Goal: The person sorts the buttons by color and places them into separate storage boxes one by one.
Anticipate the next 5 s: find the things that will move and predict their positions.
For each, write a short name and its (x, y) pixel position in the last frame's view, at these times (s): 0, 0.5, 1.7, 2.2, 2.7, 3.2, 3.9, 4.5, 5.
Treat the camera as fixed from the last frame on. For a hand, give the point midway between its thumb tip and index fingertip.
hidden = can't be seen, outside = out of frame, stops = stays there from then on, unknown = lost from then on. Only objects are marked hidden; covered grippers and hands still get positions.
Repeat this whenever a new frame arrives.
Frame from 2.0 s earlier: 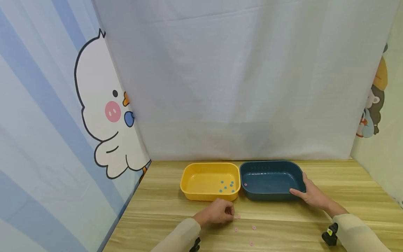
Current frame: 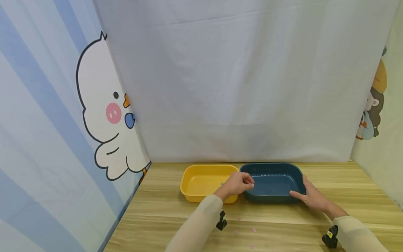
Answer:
left hand: (248, 182) (249, 182) (249, 180) (247, 187) (242, 207) (233, 222) (233, 227) stops

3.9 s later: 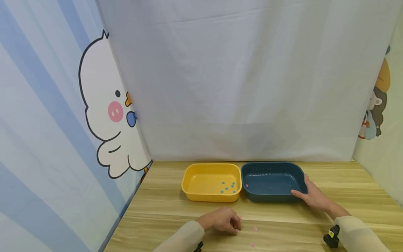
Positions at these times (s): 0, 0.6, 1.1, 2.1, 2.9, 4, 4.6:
small pink button: hidden hidden (239, 231) (243, 202) (246, 179) (252, 176) (252, 177)
left hand: (234, 226) (233, 226) (233, 224) (239, 197) (242, 177) (248, 174) (248, 174)

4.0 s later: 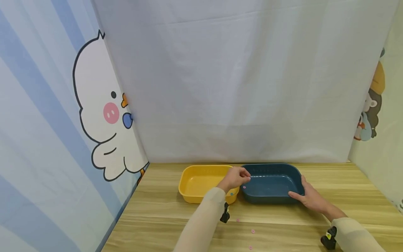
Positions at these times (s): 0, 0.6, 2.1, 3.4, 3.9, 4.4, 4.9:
small pink button: (249, 178) (249, 178) (249, 193) stops
left hand: (245, 176) (245, 176) (242, 183) (235, 214) (234, 214) (234, 217) (233, 217)

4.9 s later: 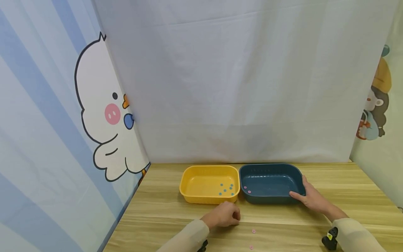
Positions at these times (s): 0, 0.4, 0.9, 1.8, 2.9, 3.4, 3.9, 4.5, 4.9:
small pink button: (239, 220) (240, 221) (244, 214) (250, 189) (257, 180) (258, 180) (257, 181) (256, 180) (256, 191)
left hand: (234, 217) (235, 217) (239, 209) (245, 186) (252, 177) stops

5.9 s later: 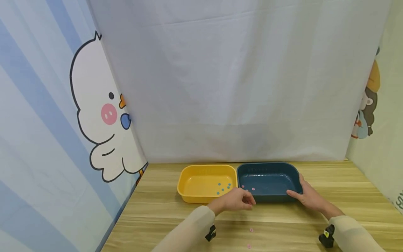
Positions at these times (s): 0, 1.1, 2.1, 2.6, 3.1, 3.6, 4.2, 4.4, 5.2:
small pink button: (249, 246) (249, 246) (249, 246) (250, 246) (249, 237) (249, 210) (247, 188) (247, 183) (251, 174)
left hand: (248, 202) (244, 237) (245, 240) (245, 240) (244, 230) (244, 206) (242, 185) (242, 179) (247, 172)

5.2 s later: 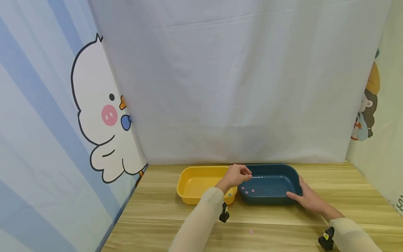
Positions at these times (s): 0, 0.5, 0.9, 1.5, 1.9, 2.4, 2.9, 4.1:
small pink button: (251, 176) (249, 177) (247, 177) (246, 178) (242, 185) stops
left hand: (246, 173) (245, 175) (243, 175) (242, 175) (241, 176) (245, 190) (246, 211) (247, 226)

